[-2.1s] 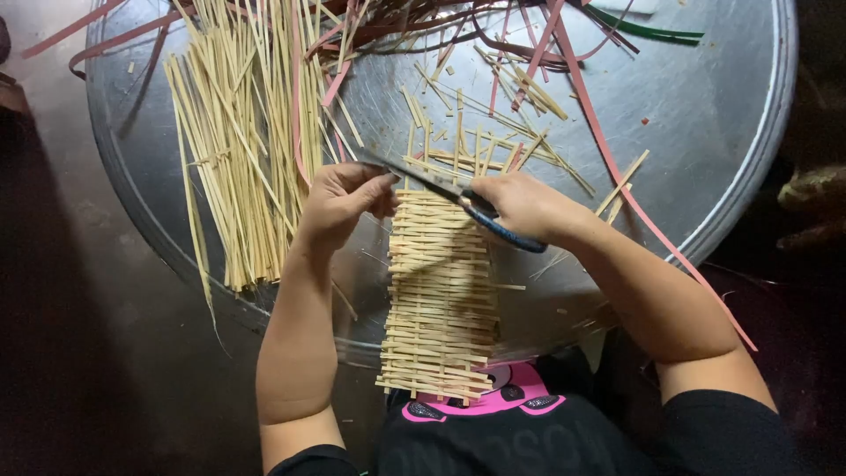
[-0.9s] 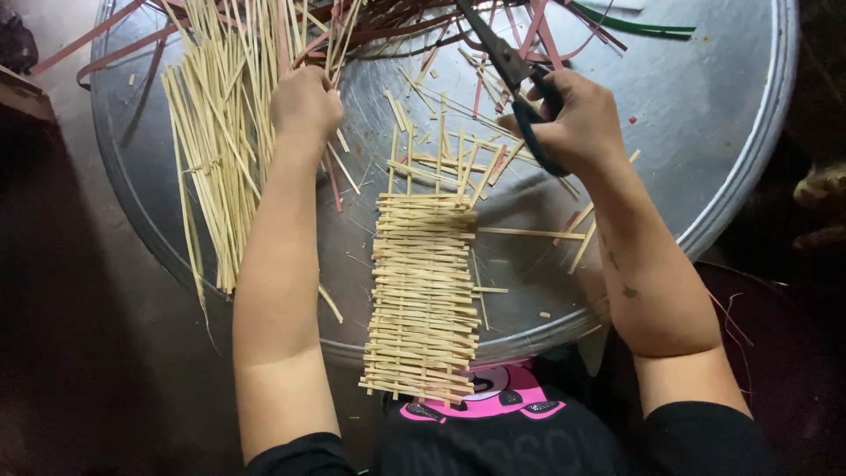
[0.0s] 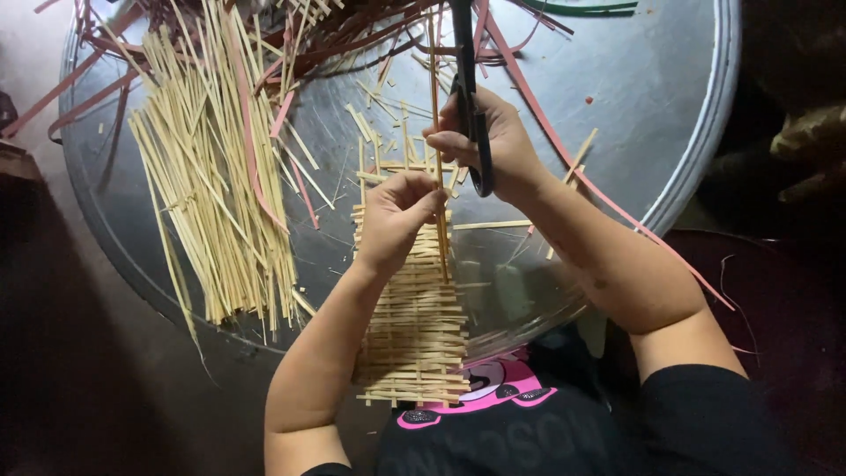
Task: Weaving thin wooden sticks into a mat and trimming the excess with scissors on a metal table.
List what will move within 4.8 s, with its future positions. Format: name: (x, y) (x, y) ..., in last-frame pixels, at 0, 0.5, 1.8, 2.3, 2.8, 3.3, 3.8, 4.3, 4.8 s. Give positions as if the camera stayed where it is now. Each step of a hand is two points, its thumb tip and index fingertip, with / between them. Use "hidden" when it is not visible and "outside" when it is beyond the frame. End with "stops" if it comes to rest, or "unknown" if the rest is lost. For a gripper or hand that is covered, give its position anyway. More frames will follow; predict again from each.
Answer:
large scissors with dark blue handles: (467, 79) (436, 109) (434, 159) (435, 160) (433, 167) (432, 172) (430, 174) (463, 119) (416, 157)
long thin yellow bamboo stick: (438, 139) (424, 153) (437, 139) (437, 128) (438, 132) (431, 134) (426, 133) (317, 120) (286, 114)
left hand: (443, 191)/(439, 191) (419, 174)/(418, 169) (422, 182)/(423, 163) (417, 183)/(423, 164) (418, 185)/(428, 172) (421, 191)/(434, 178) (431, 190)/(436, 176) (360, 167)/(355, 149) (307, 160)/(300, 137)
right hand: (429, 139)/(443, 121) (414, 165)/(427, 136) (428, 176)/(431, 147) (429, 176)/(440, 149) (428, 181)/(437, 151) (435, 174)/(441, 150) (433, 175)/(438, 150) (453, 171)/(447, 131) (424, 209)/(431, 167)

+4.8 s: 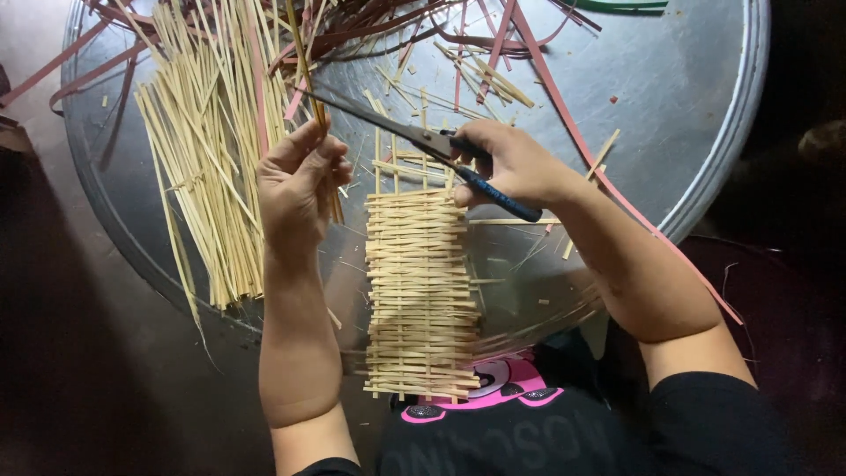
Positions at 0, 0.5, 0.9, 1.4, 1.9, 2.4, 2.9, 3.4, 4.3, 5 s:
large scissors with dark blue handles: (442, 148) (446, 135) (437, 155) (435, 155) (436, 155) (479, 86) (500, 92) stops
long thin yellow bamboo stick: (312, 95) (312, 92) (367, 92) (372, 92) (376, 95) hidden hidden hidden (198, 133) (387, 123)
small bunch of short bamboo pieces: (332, 198) hidden hidden hidden hidden hidden hidden hidden hidden (367, 153)
left hand: (330, 144)/(324, 120) (323, 144)/(317, 117) (351, 158)/(356, 134) (363, 160)/(363, 132) (365, 161)/(365, 136) (215, 135)/(221, 130) (262, 175)/(251, 194) (235, 149)/(239, 176) (226, 151)/(234, 168) (389, 147)/(393, 153)
right hand: (448, 202)/(454, 159) (454, 183)/(461, 152) (444, 199)/(451, 166) (435, 203)/(450, 171) (457, 209)/(462, 182) (482, 133)/(502, 104) (521, 123)/(542, 94) (514, 108)/(536, 79) (503, 99)/(524, 74) (410, 205)/(406, 189)

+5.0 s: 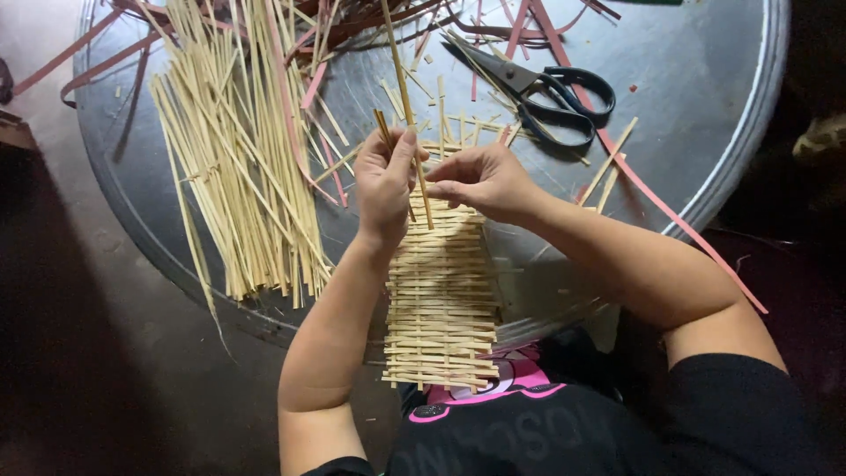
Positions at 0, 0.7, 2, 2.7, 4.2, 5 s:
large scissors with dark blue handles: (524, 85) (524, 85) (524, 85) (524, 85) (525, 80) (524, 52)
long thin yellow bamboo stick: (407, 108) (418, 110) (385, 106) (351, 101) (292, 93) (301, 67)
small bunch of short bamboo pieces: (387, 139) (407, 150) (401, 150) hidden hidden hidden
left hand: (409, 132)/(413, 139) (399, 132)/(418, 128) (391, 139)/(405, 127) (360, 131)/(377, 114) (308, 123)/(336, 120) (312, 120)/(342, 118)
right hand: (429, 192)/(425, 176) (431, 196)/(425, 188) (427, 198)/(429, 192) (419, 223)/(409, 203) (530, 87)/(538, 81) (554, 105)/(566, 77)

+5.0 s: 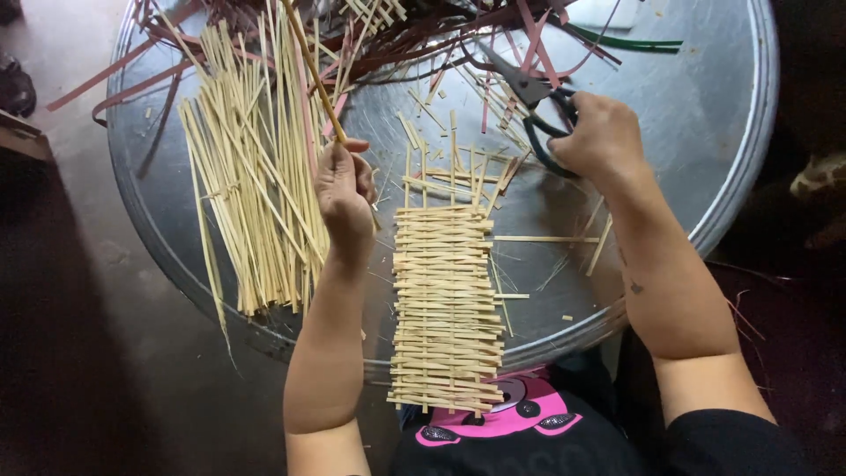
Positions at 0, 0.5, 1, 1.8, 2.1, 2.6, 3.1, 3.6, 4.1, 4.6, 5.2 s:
large scissors with dark blue handles: (531, 93) (467, 174) (469, 179) (457, 185) (460, 186) (455, 183) (458, 180) (661, 46) (596, 60) (615, 73) (536, 109)
long thin yellow bamboo stick: (325, 100) (341, 102) (420, 97) (428, 93) (433, 95) (428, 94) (456, 77) (482, 61) (507, 46) (546, 98) (501, 124)
small bunch of short bamboo pieces: hidden hidden hidden hidden hidden hidden (352, 216) (470, 95) (469, 62) (491, 154) (475, 148)
left hand: (332, 149)/(360, 148) (339, 142)/(366, 153) (396, 163)/(414, 170) (397, 165)/(417, 173) (397, 167)/(415, 177) (396, 165)/(413, 176) (356, 159)/(377, 170) (455, 119)/(470, 120) (484, 80)/(475, 95) (518, 172)/(511, 181) (470, 150)/(496, 163)
right hand: (559, 141)/(570, 116) (489, 232)/(485, 187) (490, 231)/(482, 188) (471, 231)/(486, 204) (476, 235)/(492, 203) (480, 230)/(487, 204) (465, 216)/(478, 195) (609, 63)/(621, 78) (552, 83)/(562, 81) (533, 115)/(556, 105) (485, 176)/(497, 150)

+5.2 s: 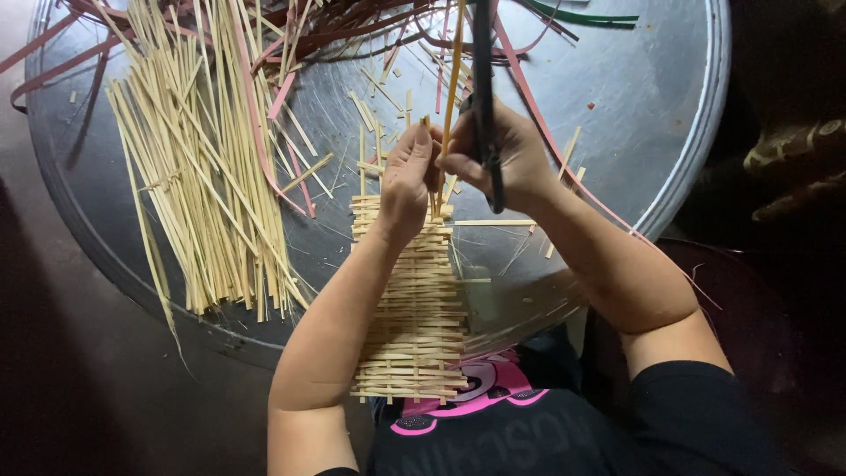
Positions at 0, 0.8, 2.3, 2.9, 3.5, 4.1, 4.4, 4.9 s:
large scissors with dark blue handles: (484, 86) (457, 113) (447, 112) (427, 116) (430, 138) (431, 139) (423, 140) (434, 148)
long thin yellow bamboo stick: (451, 103) (431, 113) (340, 67) (323, 66) (363, 66) (390, 66) (382, 62) (402, 62)
small bunch of short bamboo pieces: (426, 130) (422, 135) (362, 126) (334, 104) hidden hidden hidden hidden
left hand: (421, 132)/(449, 144) (414, 134)/(442, 142) (337, 111)/(375, 122) (322, 102)/(361, 106) (351, 109)/(377, 123) (358, 113)/(379, 148) (352, 108)/(375, 142) (363, 115)/(387, 132)
right hand: (435, 159)/(447, 131) (428, 173)/(438, 149) (430, 167)/(450, 136) (434, 177)/(447, 141) (444, 187)/(444, 153) (445, 189)/(446, 158) (425, 185)/(442, 163) (450, 196)/(441, 176)

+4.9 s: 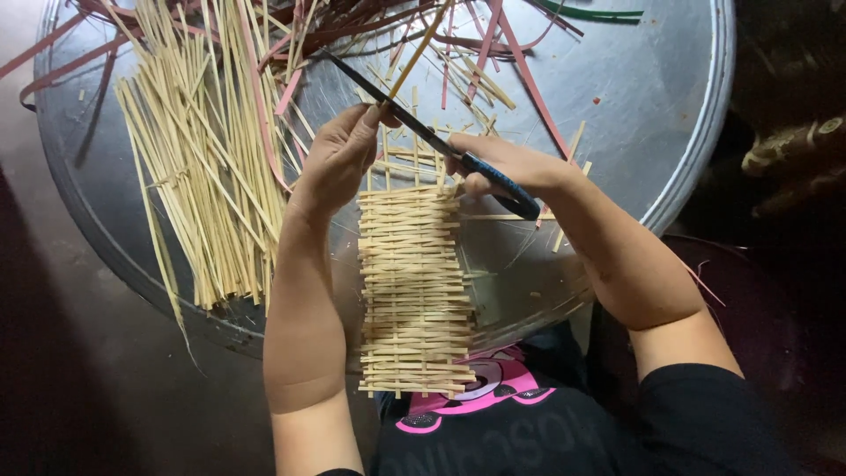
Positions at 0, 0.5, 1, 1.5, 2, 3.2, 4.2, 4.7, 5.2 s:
large scissors with dark blue handles: (443, 145) (436, 145) (428, 151) (491, 95) (622, 24) (512, 79) (444, 157) (461, 113) (435, 159)
long thin yellow bamboo stick: (412, 59) (416, 50) (411, 53) hidden hidden (474, 139) hidden hidden hidden
small bunch of short bamboo pieces: hidden hidden hidden (345, 110) (464, 33) (442, 153) (416, 151) (403, 150) (351, 149)
left hand: (373, 112)/(396, 129) (368, 109)/(394, 125) (362, 115)/(388, 126) (366, 112)/(375, 127) (466, 53)/(456, 63) (440, 155)/(464, 172) (421, 162)/(442, 171) (397, 154)/(428, 170) (343, 143)/(367, 182)
right hand: (459, 193)/(449, 173) (437, 192)/(449, 167) (438, 200)/(452, 174) (466, 140)/(478, 118) (569, 46)/(575, 56) (461, 149)/(480, 127) (443, 175)/(459, 151) (443, 175)/(457, 139) (447, 202)/(445, 170)

